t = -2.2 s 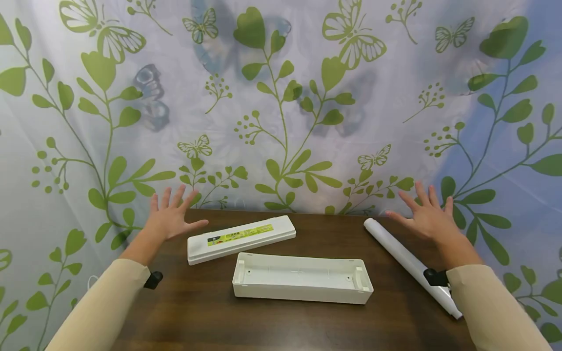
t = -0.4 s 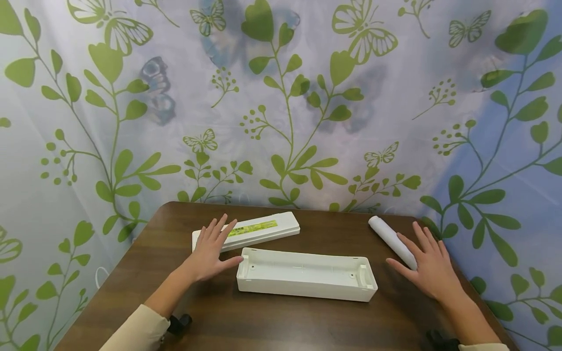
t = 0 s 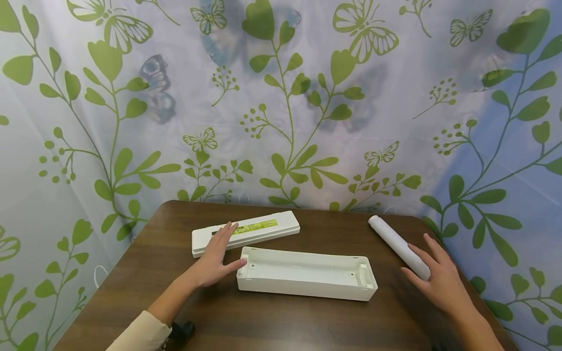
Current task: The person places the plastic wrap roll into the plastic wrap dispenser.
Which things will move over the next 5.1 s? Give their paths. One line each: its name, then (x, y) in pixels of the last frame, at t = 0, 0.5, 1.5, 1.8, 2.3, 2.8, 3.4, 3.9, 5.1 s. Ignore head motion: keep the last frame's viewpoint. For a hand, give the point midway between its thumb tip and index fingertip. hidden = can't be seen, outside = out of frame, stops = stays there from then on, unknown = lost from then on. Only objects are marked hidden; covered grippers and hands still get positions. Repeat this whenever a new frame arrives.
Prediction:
left hand: (245, 242) (248, 248) (252, 260) (253, 261) (254, 263) stops
right hand: (411, 261) (421, 270) (436, 271) (435, 271) (435, 269) (435, 271) stops

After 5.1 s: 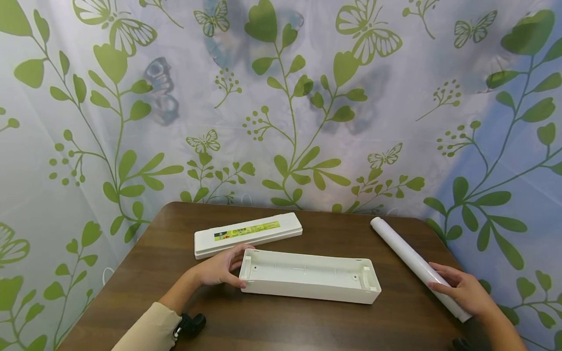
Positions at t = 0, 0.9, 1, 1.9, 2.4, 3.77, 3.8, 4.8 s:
white plastic wrap roll: (416, 264) (413, 259) (413, 259) (400, 254) (389, 254) (354, 254) (353, 254) (332, 255)
right hand: (435, 276) (431, 271) (429, 271) (418, 265) (408, 265) (377, 266) (376, 266) (355, 266)

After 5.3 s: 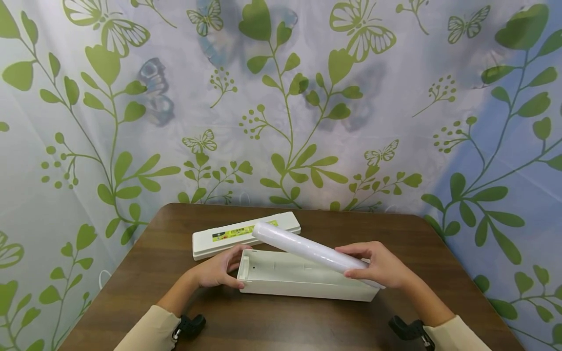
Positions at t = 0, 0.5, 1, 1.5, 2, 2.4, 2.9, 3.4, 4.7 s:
white plastic wrap roll: (318, 253) (314, 256) (310, 258) (305, 263) (305, 267) stops
right hand: (345, 263) (341, 262) (340, 264) (337, 267) (334, 270) stops

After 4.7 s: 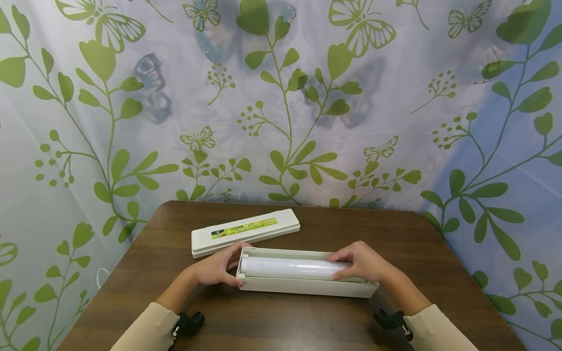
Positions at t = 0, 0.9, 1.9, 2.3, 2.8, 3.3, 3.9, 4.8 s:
right hand: (334, 271) (339, 268) (361, 252) (370, 250) (377, 252) (378, 258) (374, 265) (370, 269)

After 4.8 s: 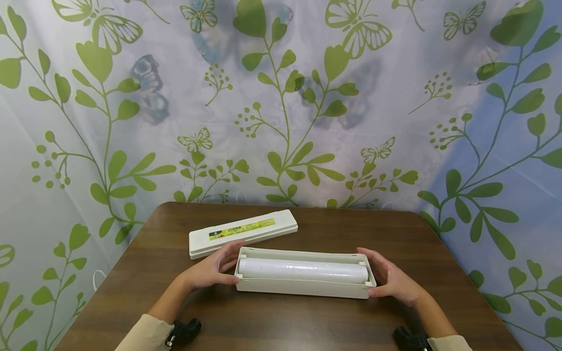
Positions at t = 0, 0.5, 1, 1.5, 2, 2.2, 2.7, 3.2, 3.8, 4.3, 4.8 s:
left hand: (245, 261) (238, 257) (229, 251) (222, 248) (213, 243) (209, 242) (203, 236) stops

